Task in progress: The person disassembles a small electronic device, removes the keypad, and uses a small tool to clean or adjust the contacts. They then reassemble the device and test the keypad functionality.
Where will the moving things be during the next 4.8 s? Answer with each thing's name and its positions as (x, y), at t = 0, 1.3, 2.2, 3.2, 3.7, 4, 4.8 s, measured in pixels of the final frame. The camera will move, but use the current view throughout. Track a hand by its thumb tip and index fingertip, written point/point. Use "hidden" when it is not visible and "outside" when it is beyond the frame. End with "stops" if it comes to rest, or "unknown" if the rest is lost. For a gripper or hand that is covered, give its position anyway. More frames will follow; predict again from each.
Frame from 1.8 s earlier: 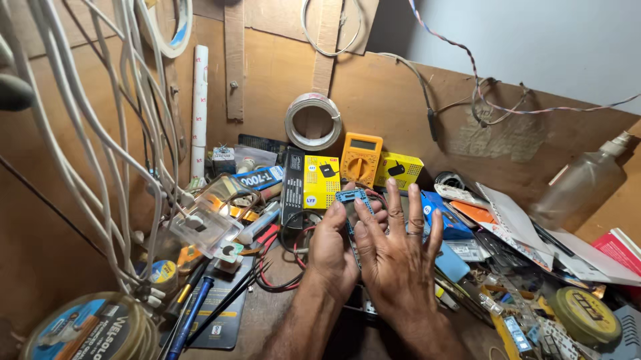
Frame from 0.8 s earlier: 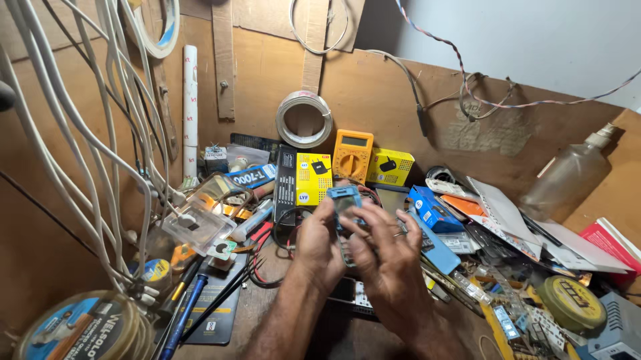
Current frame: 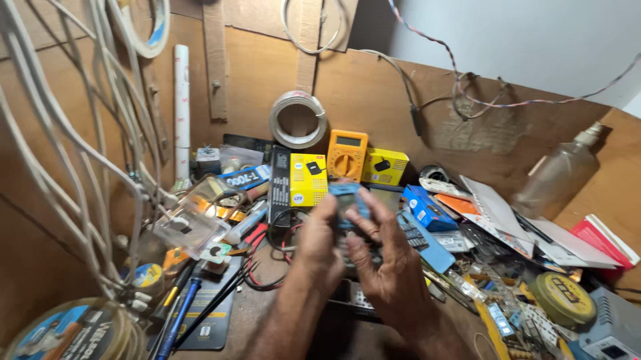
blue phone front casing: (351, 218) (360, 234) (357, 224) (360, 222) (354, 218) (354, 220) (373, 213)
grey rubber keypad: hidden hidden (397, 232) (370, 241) (363, 235) (363, 237) hidden
left hand: (327, 194)/(350, 184) (339, 208)/(369, 210) (341, 207)/(349, 196) (345, 207)/(357, 194) (334, 203)/(348, 192) (334, 201)/(347, 192) (356, 199)/(380, 203)
right hand: (350, 239)/(365, 196) (425, 228)/(433, 235) (410, 229)/(408, 225) (376, 235)/(385, 239) (364, 257)/(363, 234) (360, 263)/(365, 236) (371, 242)/(383, 226)

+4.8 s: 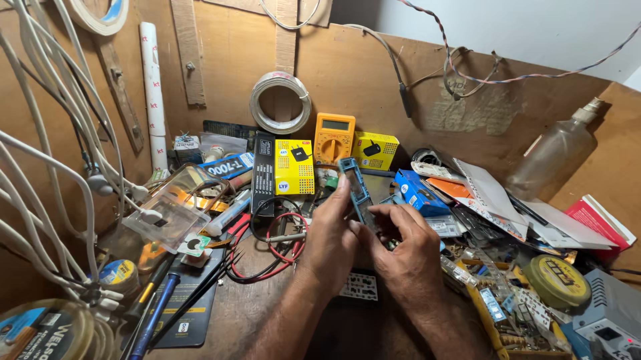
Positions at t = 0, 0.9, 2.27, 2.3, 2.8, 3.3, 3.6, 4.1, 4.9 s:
blue phone front casing: (360, 198) (382, 198) (378, 196) (376, 195) (379, 195) (368, 189) (374, 192) (381, 199) (392, 192)
grey rubber keypad: hidden (384, 222) (380, 220) (379, 219) (381, 219) (373, 209) (378, 215) (384, 222) (390, 215)
left hand: (340, 183)/(366, 187) (371, 221)/(372, 215) (363, 213)/(366, 209) (363, 212)/(365, 208) (365, 212)/(366, 209) (356, 204)/(356, 202) (361, 208)/(360, 205) (368, 214)/(371, 211) (374, 220)/(374, 209)
right hand: (358, 228)/(371, 212) (405, 212)/(397, 212) (402, 209)/(393, 209) (402, 208)/(393, 208) (403, 207)/(392, 202) (396, 215)/(390, 207) (407, 209)/(394, 206) (405, 208)/(394, 209) (413, 205)/(406, 202)

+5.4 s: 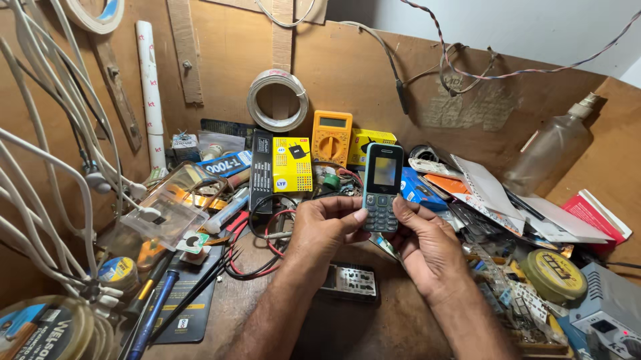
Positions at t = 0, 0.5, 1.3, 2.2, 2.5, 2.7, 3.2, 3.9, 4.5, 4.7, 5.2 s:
blue phone front casing: (382, 188) (378, 190) (373, 195) (366, 194) (360, 189) (360, 195) (356, 195) (351, 239) (347, 245) (356, 227) (348, 236)
grey rubber keypad: (380, 212) (377, 214) (374, 219) (370, 215) (366, 211) (367, 216) (371, 213) (374, 252) (369, 258) (373, 245) (364, 253)
left hand: (365, 211)/(368, 206) (360, 205)/(361, 201) (357, 208)/(360, 205) (354, 206)/(354, 196) (351, 204)/(349, 194) (348, 203)/(346, 200) (351, 203)/(348, 206) (254, 214)/(267, 212) (262, 238)/(258, 229) (263, 246)/(255, 254) (345, 320)/(325, 262)
right hand: (402, 200)/(397, 200) (398, 203)/(391, 203) (395, 207)/(385, 206) (390, 211)/(385, 210) (391, 214)/(384, 212) (388, 216)/(382, 213) (356, 234)/(375, 200) (370, 276)/(370, 235) (365, 283)/(367, 242) (366, 266)/(374, 236) (350, 269)/(372, 233)

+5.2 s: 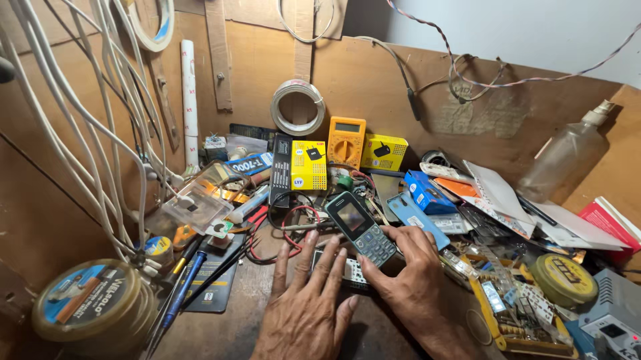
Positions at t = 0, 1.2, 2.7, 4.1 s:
blue phone front casing: (362, 230) (366, 227) (358, 268) (361, 257)
grey rubber keypad: (376, 246) (380, 244) (376, 273) hidden
black phone body with circuit board: (346, 270) (346, 270) (350, 284) (362, 265)
left hand: (356, 303)/(339, 251) (326, 288)/(311, 232) (330, 266)/(330, 241) (327, 267)/(342, 242)
right hand: (362, 260)/(384, 229) (366, 258)/(389, 229) (374, 297)/(366, 256) (376, 272)/(377, 253)

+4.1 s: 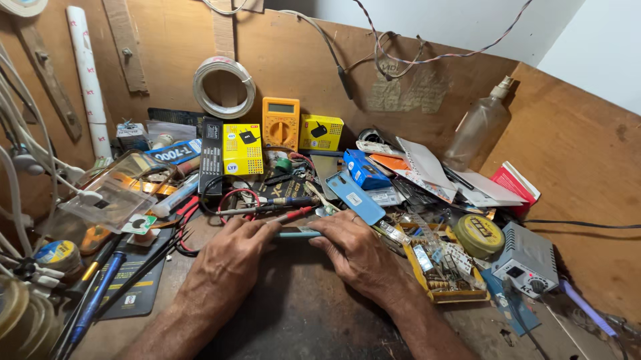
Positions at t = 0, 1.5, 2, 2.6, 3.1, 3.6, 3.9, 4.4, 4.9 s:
blue phone front casing: (297, 233) (327, 220) (340, 247) (335, 244) stops
black phone body with circuit board: (297, 240) (334, 224) (359, 263) (350, 262) stops
left hand: (261, 247)/(276, 220) (297, 224)/(317, 208) (362, 274)/(358, 226) (566, 322)/(547, 282) (531, 316)/(513, 278) (500, 309)/(493, 283) (482, 307)/(481, 282) (438, 274)/(443, 247) (413, 262)/(424, 239)
right hand: (311, 244)/(312, 226) (422, 225)/(434, 206) (539, 289)/(556, 309) (535, 280)/(543, 302) (533, 277)/(542, 294) (524, 287)/(542, 292) (525, 283)/(541, 295) (530, 280)/(549, 278) (515, 271)/(524, 256)

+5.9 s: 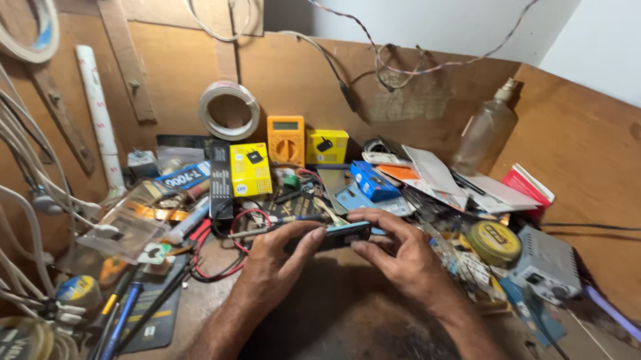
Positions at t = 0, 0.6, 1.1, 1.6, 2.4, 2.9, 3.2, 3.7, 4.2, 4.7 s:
blue phone front casing: (335, 228) (318, 210) (327, 203) (325, 213) (331, 212) (332, 232) (323, 229) (310, 202) hidden hidden
black phone body with circuit board: (335, 238) (314, 222) (313, 221) (311, 219) (323, 223) (325, 239) (317, 238) (309, 217) (268, 210) (324, 244)
left hand: (320, 238)/(321, 227) (300, 219)/(295, 204) (295, 215)/(291, 203) (306, 226)/(309, 203) (312, 228)/(307, 209) (304, 240)/(313, 229) (302, 238)/(305, 221) (283, 226)/(283, 212) (276, 226)/(273, 205) (317, 254)/(321, 238)
right hand: (357, 245)/(353, 220) (340, 224)/(339, 205) (329, 227)/(327, 227) (330, 219)/(331, 201) (349, 222)/(346, 209) (328, 245)/(326, 226) (331, 239)/(329, 227) (341, 230)/(347, 208) (338, 295)/(347, 279) (366, 222)/(363, 225)

